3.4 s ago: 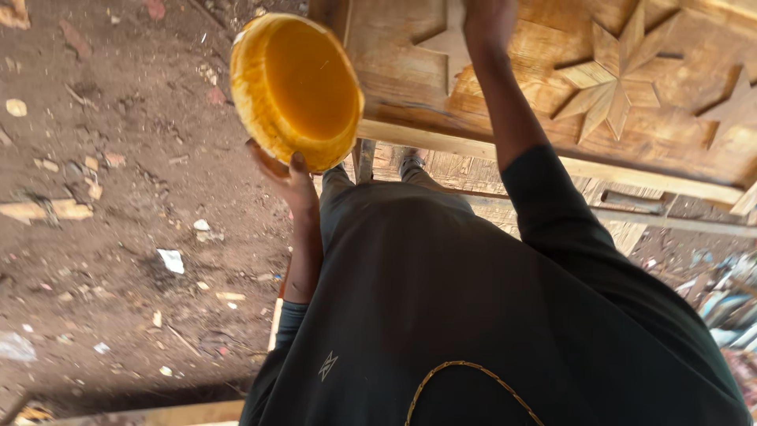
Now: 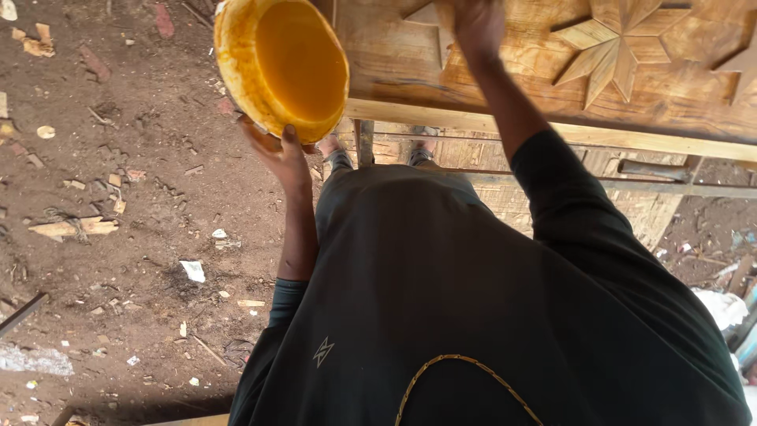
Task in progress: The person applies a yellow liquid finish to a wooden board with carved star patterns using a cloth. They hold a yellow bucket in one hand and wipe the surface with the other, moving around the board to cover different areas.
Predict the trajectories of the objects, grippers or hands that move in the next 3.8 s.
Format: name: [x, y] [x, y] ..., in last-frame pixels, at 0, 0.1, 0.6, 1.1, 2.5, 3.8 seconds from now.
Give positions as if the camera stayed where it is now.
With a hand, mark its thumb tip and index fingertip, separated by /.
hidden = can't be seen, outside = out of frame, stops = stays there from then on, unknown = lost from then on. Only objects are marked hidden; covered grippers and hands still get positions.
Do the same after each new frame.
right hand: [464, 0]/outside [470, 30]/[451, 17] [458, 18]/[464, 16] [479, 21]/[475, 21] [488, 35]/[487, 35] outside

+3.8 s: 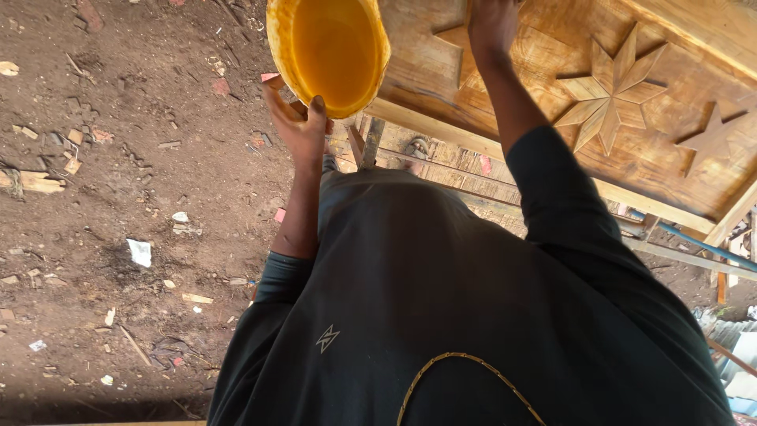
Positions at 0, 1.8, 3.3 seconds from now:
yellow plastic bucket: [328, 45] hidden [196, 128]
left hand: [317, 92]/[260, 77] [293, 112]/[279, 96] [193, 185]/[167, 158]
right hand: outside [436, 109]/[431, 108] [380, 75]/[374, 66]

